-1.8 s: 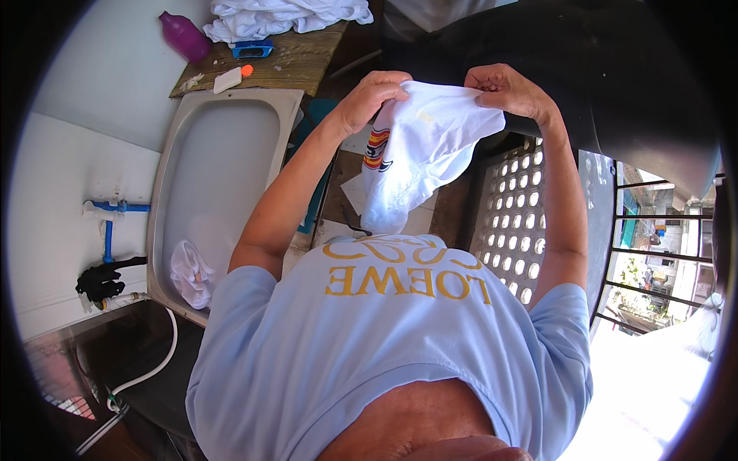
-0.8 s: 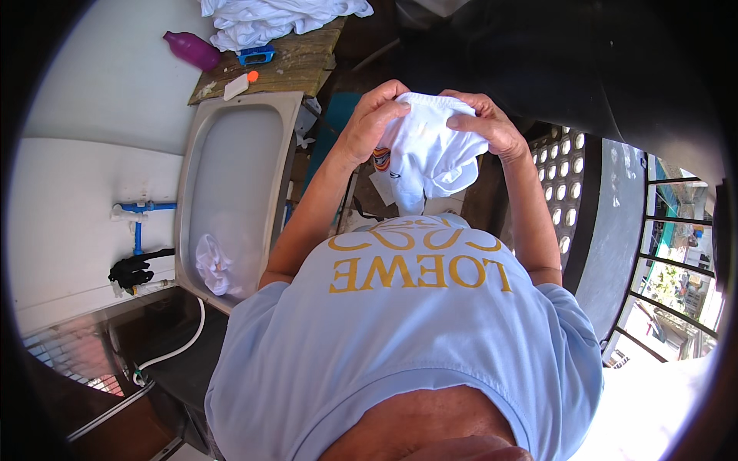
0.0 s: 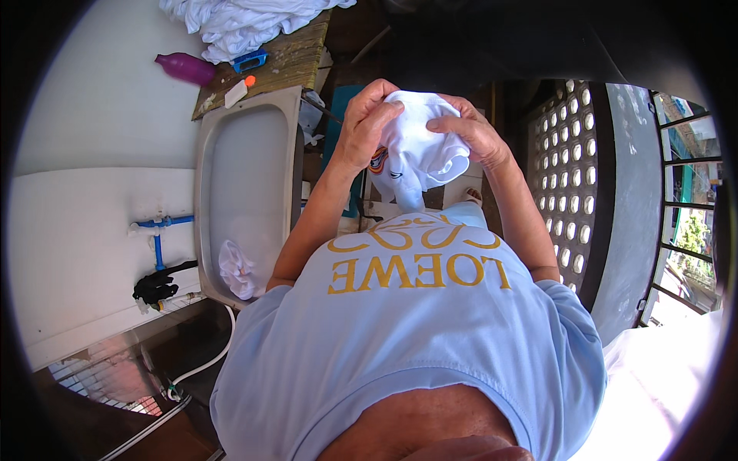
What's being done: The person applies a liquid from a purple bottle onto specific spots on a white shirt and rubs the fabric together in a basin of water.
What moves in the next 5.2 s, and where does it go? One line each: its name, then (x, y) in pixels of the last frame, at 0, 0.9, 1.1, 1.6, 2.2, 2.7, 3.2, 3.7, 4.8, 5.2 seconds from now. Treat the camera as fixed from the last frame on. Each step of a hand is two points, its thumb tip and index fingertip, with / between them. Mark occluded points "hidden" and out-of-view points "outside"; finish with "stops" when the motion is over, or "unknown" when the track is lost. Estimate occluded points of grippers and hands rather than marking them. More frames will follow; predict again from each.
white Dickies logo shirt: (420, 143) (416, 143) (409, 141) (394, 139) (400, 145) (413, 148) (415, 147) (416, 149) (403, 149) (403, 150)
left hand: (398, 106)/(403, 105) (395, 108)/(399, 109) (391, 108)/(394, 108) (382, 109)/(384, 110) (382, 114)/(381, 117) (393, 120)/(393, 120) (399, 119)/(396, 120) (396, 121)/(396, 120) (396, 132)/(400, 129) (398, 137)/(402, 136)
right hand: (432, 123)/(415, 110) (426, 119)/(409, 108) (422, 115)/(403, 107) (400, 122)/(389, 114) (407, 127)/(394, 122) (421, 132)/(406, 124) (427, 124)/(412, 117) (427, 123)/(413, 117) (414, 127)/(409, 120) (412, 133)/(408, 127)

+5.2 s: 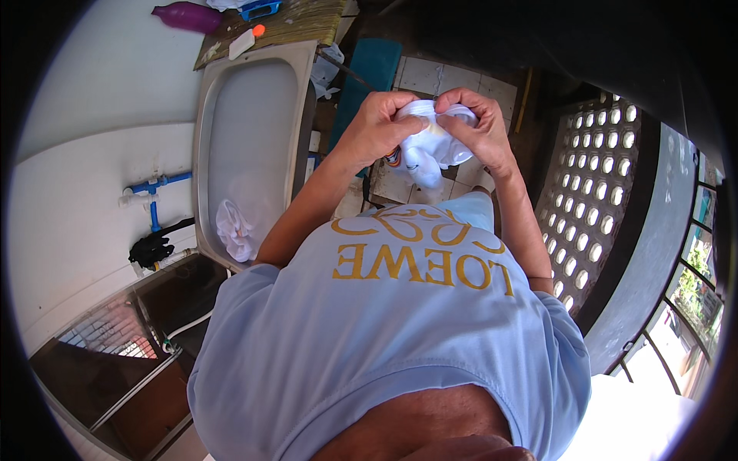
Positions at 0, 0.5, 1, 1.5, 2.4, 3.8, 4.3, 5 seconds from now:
white Dickies logo shirt: (429, 138) (431, 139) (438, 143) (438, 145) (441, 139) (423, 138) (424, 122) (433, 103)
left hand: (426, 122)/(429, 120) (430, 129)/(433, 128) (430, 130)/(434, 130) (433, 131)/(437, 129) (434, 127)/(439, 120) (414, 131)/(421, 124) (402, 111)/(408, 106) (408, 80)/(408, 80)
right hand: (443, 120)/(439, 113) (443, 126)/(439, 115) (447, 127)/(441, 117) (448, 126)/(444, 116) (452, 124)/(443, 113) (436, 125)/(427, 115) (440, 93)/(424, 69) (447, 50)/(424, 36)

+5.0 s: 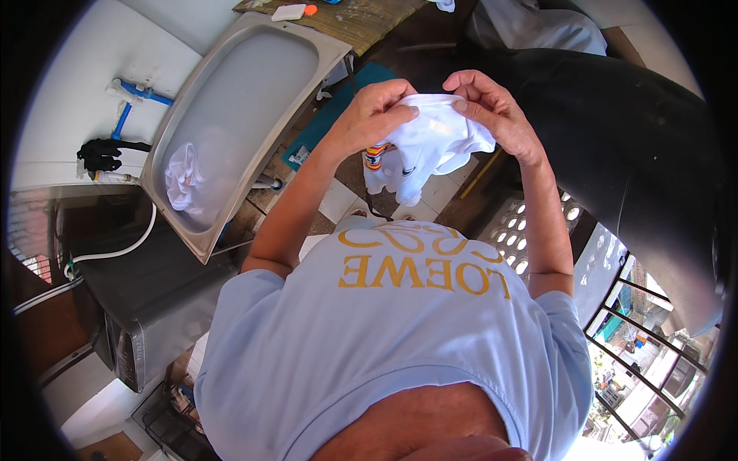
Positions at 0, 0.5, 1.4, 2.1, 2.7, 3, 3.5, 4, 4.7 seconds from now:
white Dickies logo shirt: (424, 138) (430, 124) (464, 52) (475, 40) (467, 34) (452, 29) (469, 42) (407, 69) (428, 52)
left hand: (416, 113)/(414, 113) (423, 85)/(421, 82) outside outside outside outside outside/(432, 4) (480, 1)/(491, 4) outside
right hand: (457, 106)/(446, 88) (486, 86)/(479, 74) (581, 28)/outside outside outside outside outside (487, 7)/(485, 7) (557, 23)/(560, 26)

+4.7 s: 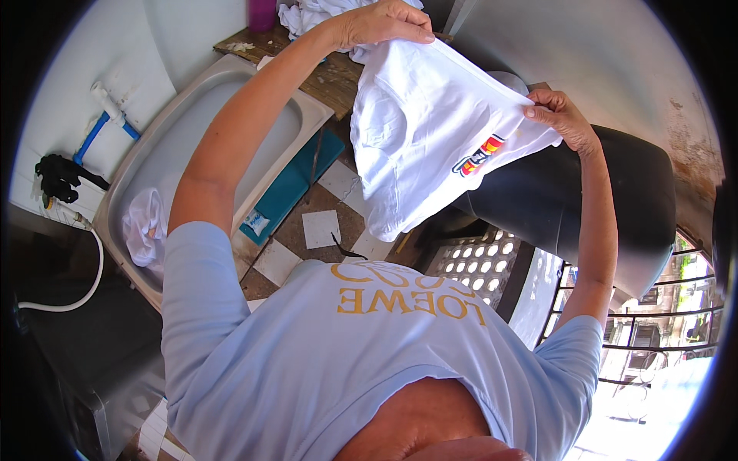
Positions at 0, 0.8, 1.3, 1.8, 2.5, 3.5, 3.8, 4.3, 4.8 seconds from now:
white Dickies logo shirt: (429, 129) (425, 137) (421, 149) (456, 164) (441, 164) (385, 165) (373, 160) (368, 160) (363, 160)
left hand: (428, 42)/(419, 51) (416, 34)/(392, 16) (410, 71)/(403, 58) (444, 144)/(454, 128) (439, 139)/(441, 142) (379, 107)/(386, 108) (352, 104)/(359, 103) (330, 110)/(337, 107) (330, 113)/(334, 105)
right hand: (525, 110)/(524, 110) (531, 120)/(526, 108) (497, 96)/(494, 76) (503, 104)/(498, 80) (487, 121)/(484, 105) (410, 155)/(396, 155) (401, 165)/(396, 166) (408, 167)/(399, 161) (405, 168)/(404, 162)

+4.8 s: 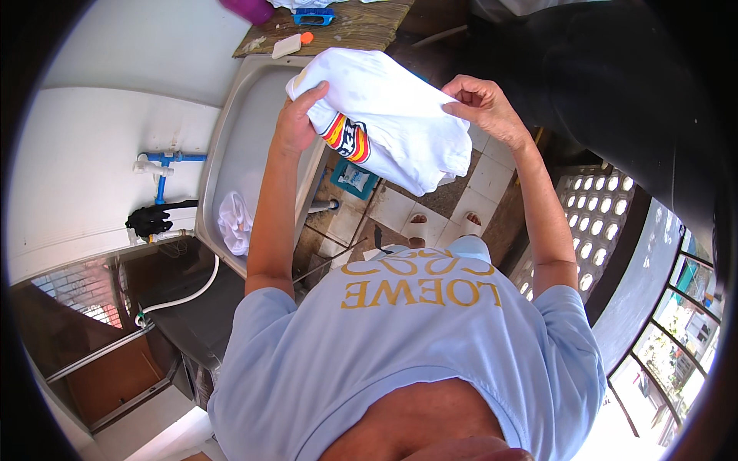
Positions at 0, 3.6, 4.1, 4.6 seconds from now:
white Dickies logo shirt: (386, 115) outside (229, 66) (224, 97)

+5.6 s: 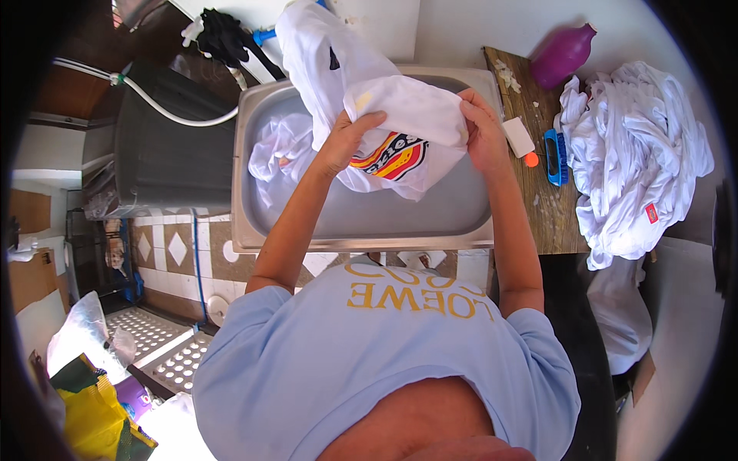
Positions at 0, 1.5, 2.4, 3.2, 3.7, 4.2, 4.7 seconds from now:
white Dickies logo shirt: (378, 115) (405, 139) (410, 147) (401, 141) (403, 152) stops
left hand: (384, 115)/(384, 99) (309, 35)/(286, 33) (388, 85)/(402, 102) (382, 102)/(388, 95) (389, 130)/(395, 124) (374, 127)/(382, 114) (369, 127)/(382, 117)
right hand: (462, 103)/(455, 104) (524, 132)/(522, 140) (450, 90)/(442, 96) (442, 101)/(422, 101) (427, 130)/(416, 113) (533, 298)/(529, 285) (533, 287)/(529, 277)

